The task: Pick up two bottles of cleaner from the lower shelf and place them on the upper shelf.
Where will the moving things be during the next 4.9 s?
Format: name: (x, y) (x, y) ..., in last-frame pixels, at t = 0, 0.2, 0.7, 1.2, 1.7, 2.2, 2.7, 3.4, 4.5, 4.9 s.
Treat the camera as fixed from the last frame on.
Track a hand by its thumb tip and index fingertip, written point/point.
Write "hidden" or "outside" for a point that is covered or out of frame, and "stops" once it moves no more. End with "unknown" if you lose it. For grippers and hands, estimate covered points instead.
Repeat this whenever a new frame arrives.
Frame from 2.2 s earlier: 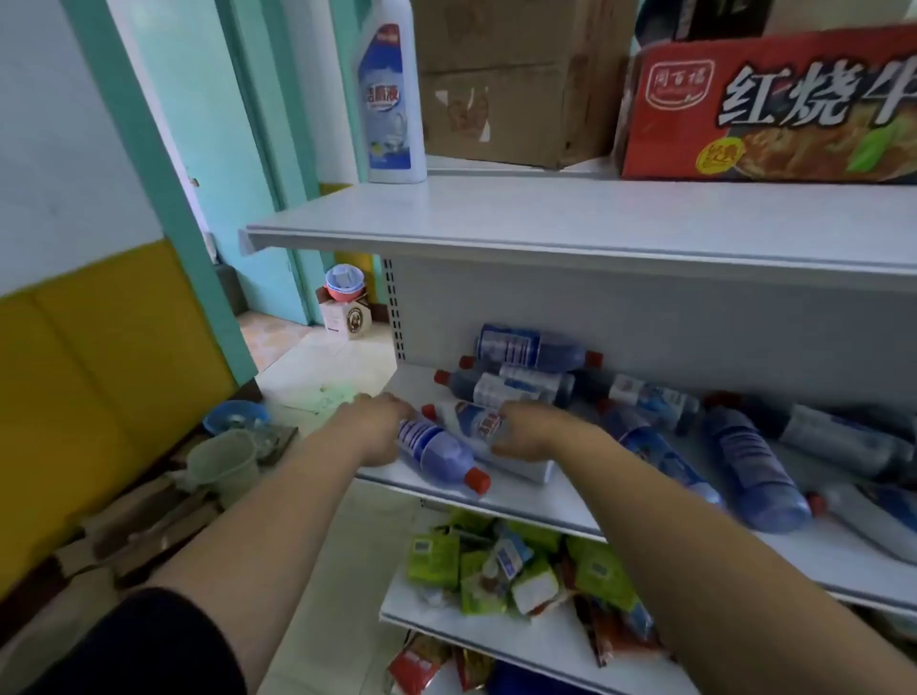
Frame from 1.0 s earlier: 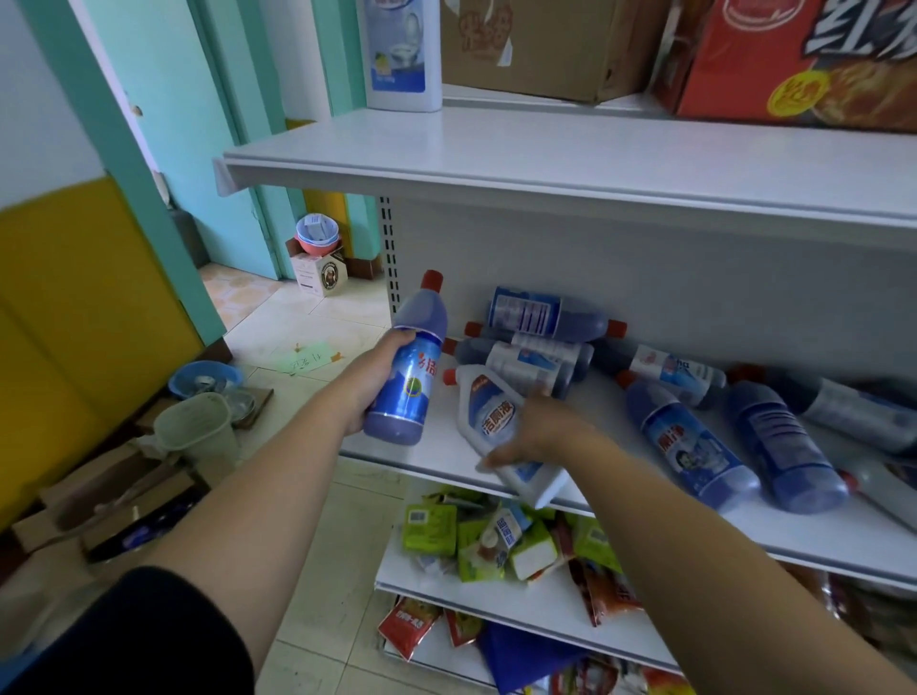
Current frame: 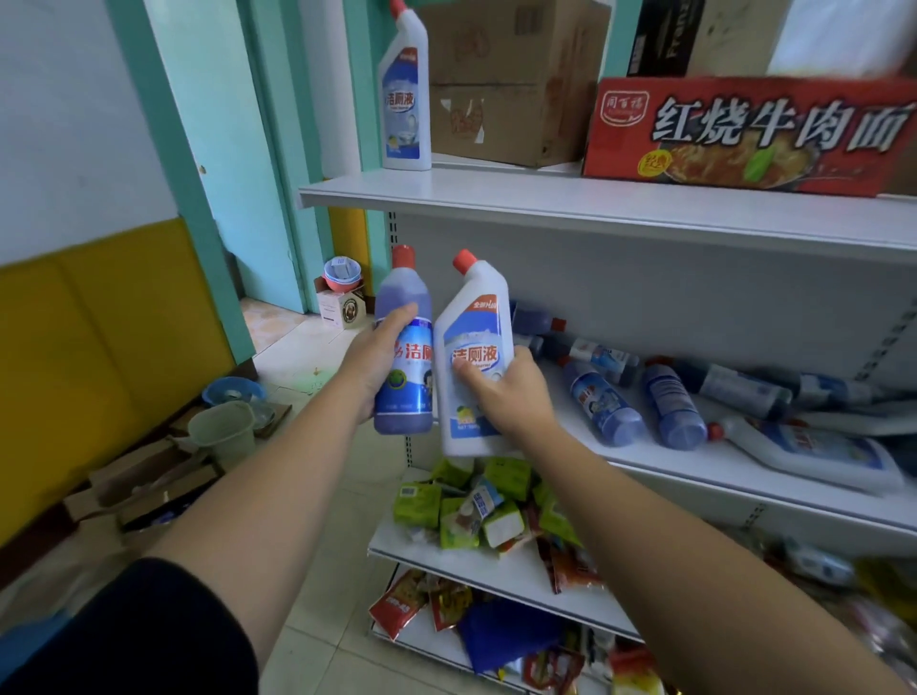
blue cleaner bottle with blue cartoon label: (404, 348) (397, 341) (428, 246) (406, 120) (373, 96) (374, 104) (380, 104) (389, 104) outside outside
white angled-neck cleaner bottle: (474, 361) (482, 353) (556, 226) (488, 84) (435, 57) (437, 84) (439, 86) (439, 88) hidden hidden
left hand: (417, 310)/(421, 331) (410, 302)/(419, 320) (448, 185)/(458, 221) (425, 58)/(436, 98) (382, 47)/(385, 70) (381, 71)/(387, 78) (385, 71)/(396, 80) (406, 82)/(402, 80) outside outside
right hand: (459, 361)/(488, 360) (454, 348)/(485, 343) (511, 225)/(542, 222) (469, 103)/(514, 105) (429, 87)/(469, 73) (429, 105)/(450, 94) (431, 106)/(450, 96) (462, 161)/(478, 156) outside outside

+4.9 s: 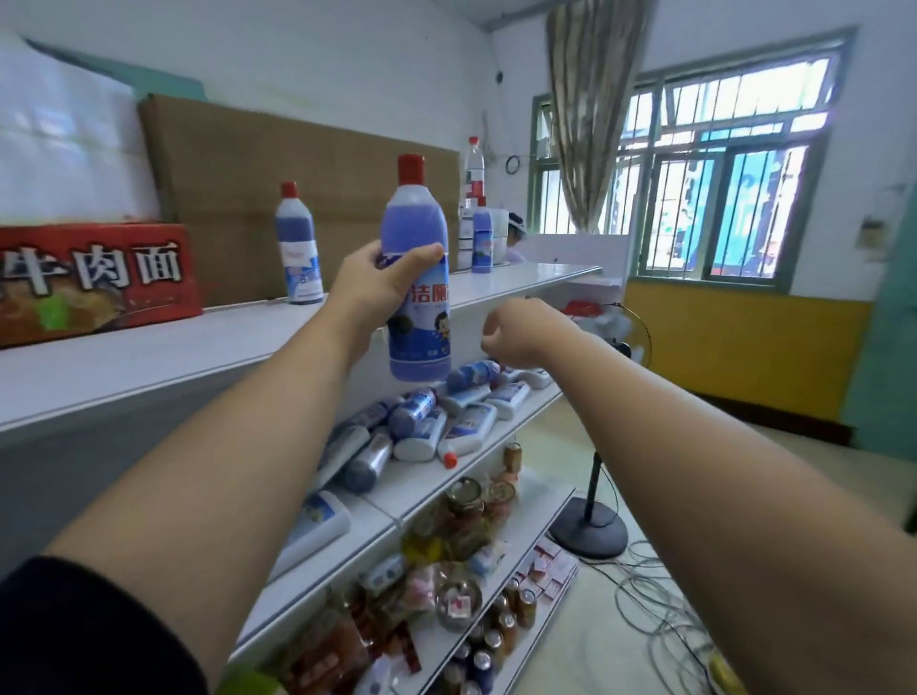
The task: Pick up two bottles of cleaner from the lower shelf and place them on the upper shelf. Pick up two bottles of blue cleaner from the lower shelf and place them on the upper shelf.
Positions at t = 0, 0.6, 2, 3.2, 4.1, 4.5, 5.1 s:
blue cleaner bottle with blue cartoon label: (417, 278) (555, 245) (522, 236) (498, 236) (500, 235) (500, 235) hidden
left hand: (441, 249)/(430, 256) (574, 226)/(560, 232) (530, 228)/(527, 216) (504, 233)/(492, 212) (531, 282)/(514, 287) (503, 322)/(477, 328) (404, 561)/(361, 596)
right hand: (484, 339)/(489, 344) (578, 291)/(579, 295) (526, 243)/(521, 245) (523, 254)/(519, 258) (534, 269)/(524, 275) (513, 298)/(493, 302) (398, 466)/(402, 465)

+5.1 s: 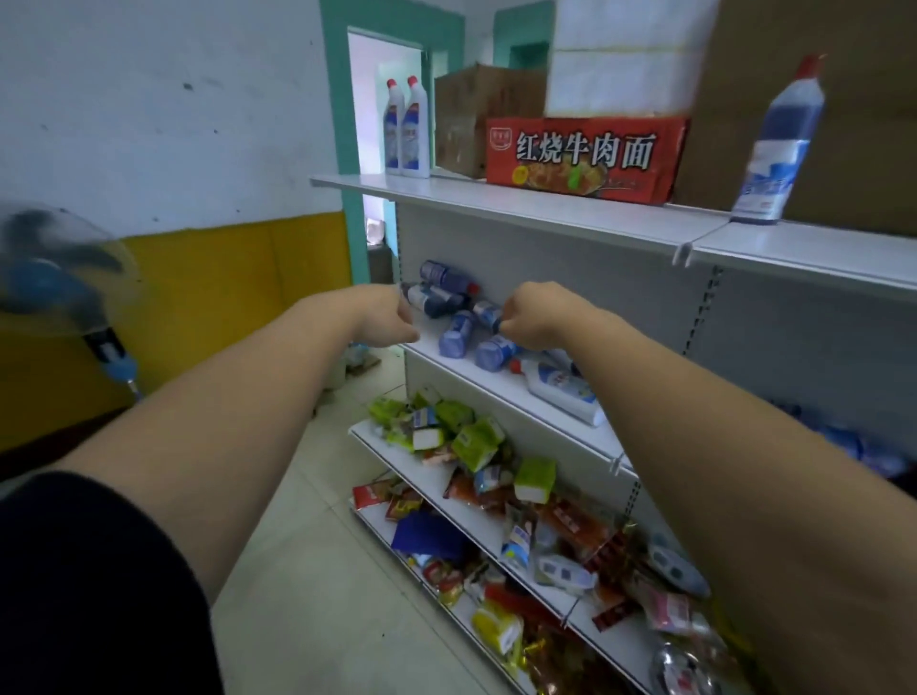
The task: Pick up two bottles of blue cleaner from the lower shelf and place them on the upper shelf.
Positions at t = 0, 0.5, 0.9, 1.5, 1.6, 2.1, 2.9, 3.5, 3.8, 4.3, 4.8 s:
dark blue cleaner bottle with white label: (424, 299) (424, 299) (424, 299) (418, 296) (422, 299) (425, 303) (395, 288) (369, 222) (356, 168) (401, 138) (577, 148)
blue cleaner bottle with blue cartoon label: (457, 334) (457, 334) (457, 334) (464, 341) (465, 342) (459, 341) (418, 300) (399, 234) (390, 180) (453, 147) (646, 156)
left hand: (418, 333)/(409, 331) (392, 297)/(386, 297) (417, 291)/(415, 290) (427, 282)/(425, 291) (430, 284)/(427, 294) (430, 287)/(417, 301) (410, 273)/(415, 289) (384, 200)/(407, 223) (370, 143)/(407, 168) (426, 115)/(457, 129) (607, 114)/(634, 124)
right hand: (507, 325)/(517, 332) (456, 301)/(460, 305) (454, 307)/(464, 305) (448, 328)/(483, 322) (450, 329)/(487, 322) (445, 325)/(479, 325) (413, 281)/(420, 294) (395, 216)/(411, 224) (379, 158)/(411, 167) (430, 121)/(483, 126) (627, 128)/(679, 124)

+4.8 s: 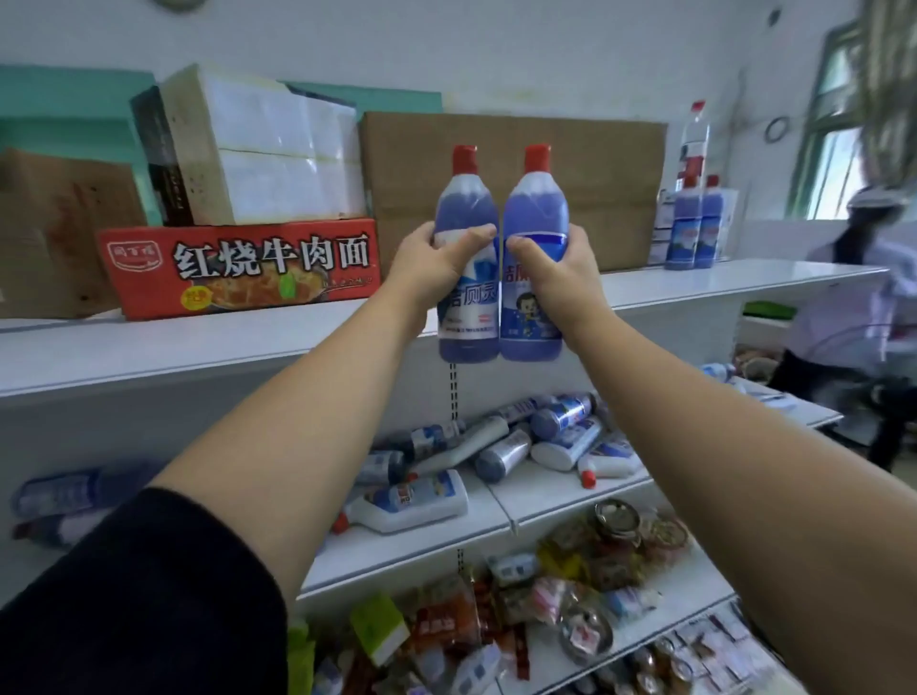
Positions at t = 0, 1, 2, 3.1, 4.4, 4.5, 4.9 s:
dark blue cleaner bottle with white label: (467, 262) (512, 237) (499, 237) stops
blue cleaner bottle with blue cartoon label: (533, 261) (580, 211) (586, 230) (723, 227) stops
left hand: (497, 229)/(476, 234) (529, 230)/(512, 199) (501, 237)/(489, 218) (667, 281)/(643, 288) (703, 265)/(675, 270) (702, 266)/(673, 272) (706, 270)/(681, 278)
right hand: (511, 240)/(537, 234) (567, 199)/(575, 197) (575, 217)/(581, 214) (711, 216)/(722, 212) (727, 220)/(720, 212) stops

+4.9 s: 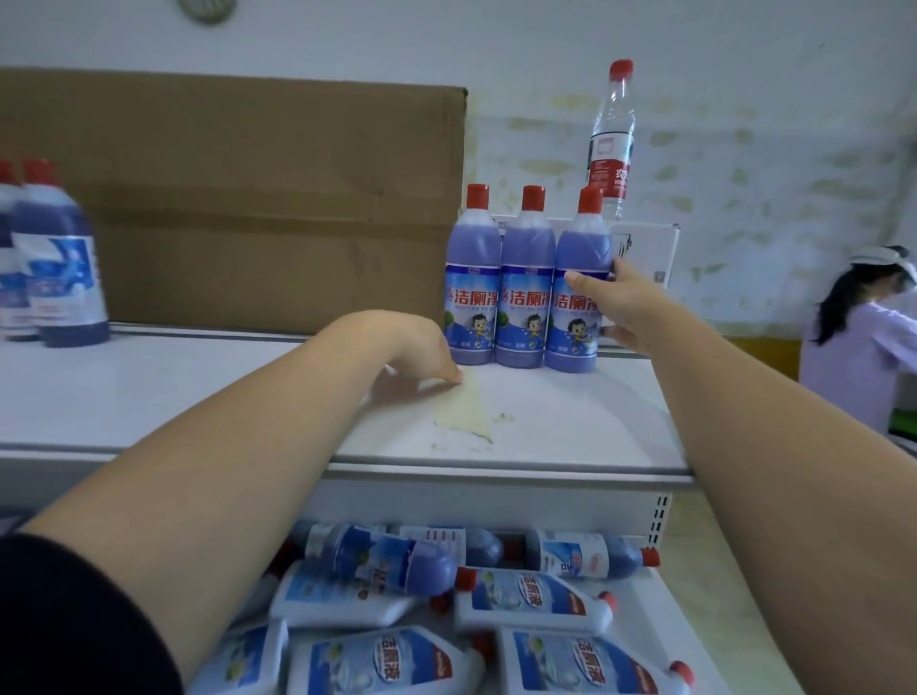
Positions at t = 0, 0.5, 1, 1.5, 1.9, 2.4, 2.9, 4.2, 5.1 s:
left hand: (465, 375)/(439, 378) (367, 396)/(344, 396) outside outside outside outside outside outside outside
right hand: (562, 278)/(577, 270) (445, 324)/(459, 334) outside outside outside outside outside outside outside

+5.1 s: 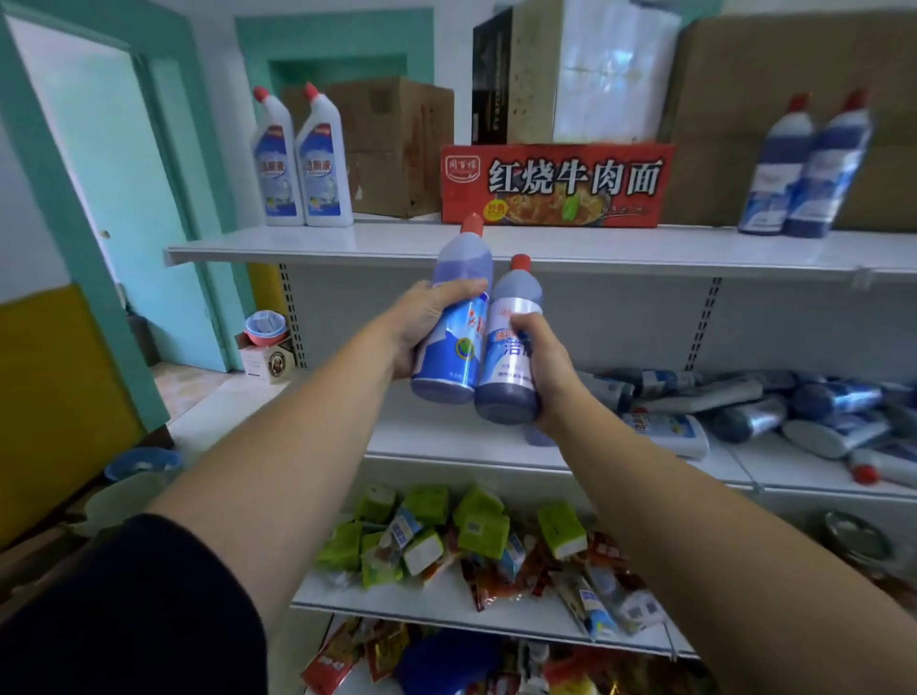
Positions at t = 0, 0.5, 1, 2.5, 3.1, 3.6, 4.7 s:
blue cleaner bottle with blue cartoon label: (454, 315) (444, 221) (490, 190) (897, 158) (856, 168) (838, 171) (897, 172)
dark blue cleaner bottle with white label: (510, 344) (515, 208) (555, 155) outside outside outside outside
left hand: (491, 291)/(483, 307) (475, 177)/(478, 211) (508, 126)/(523, 164) outside outside/(880, 127) (890, 130)/(862, 140) outside
right hand: (496, 319)/(488, 335) (506, 188)/(499, 203) (544, 140)/(547, 151) outside (898, 162)/(907, 153) (868, 184)/(873, 175) outside/(910, 246)

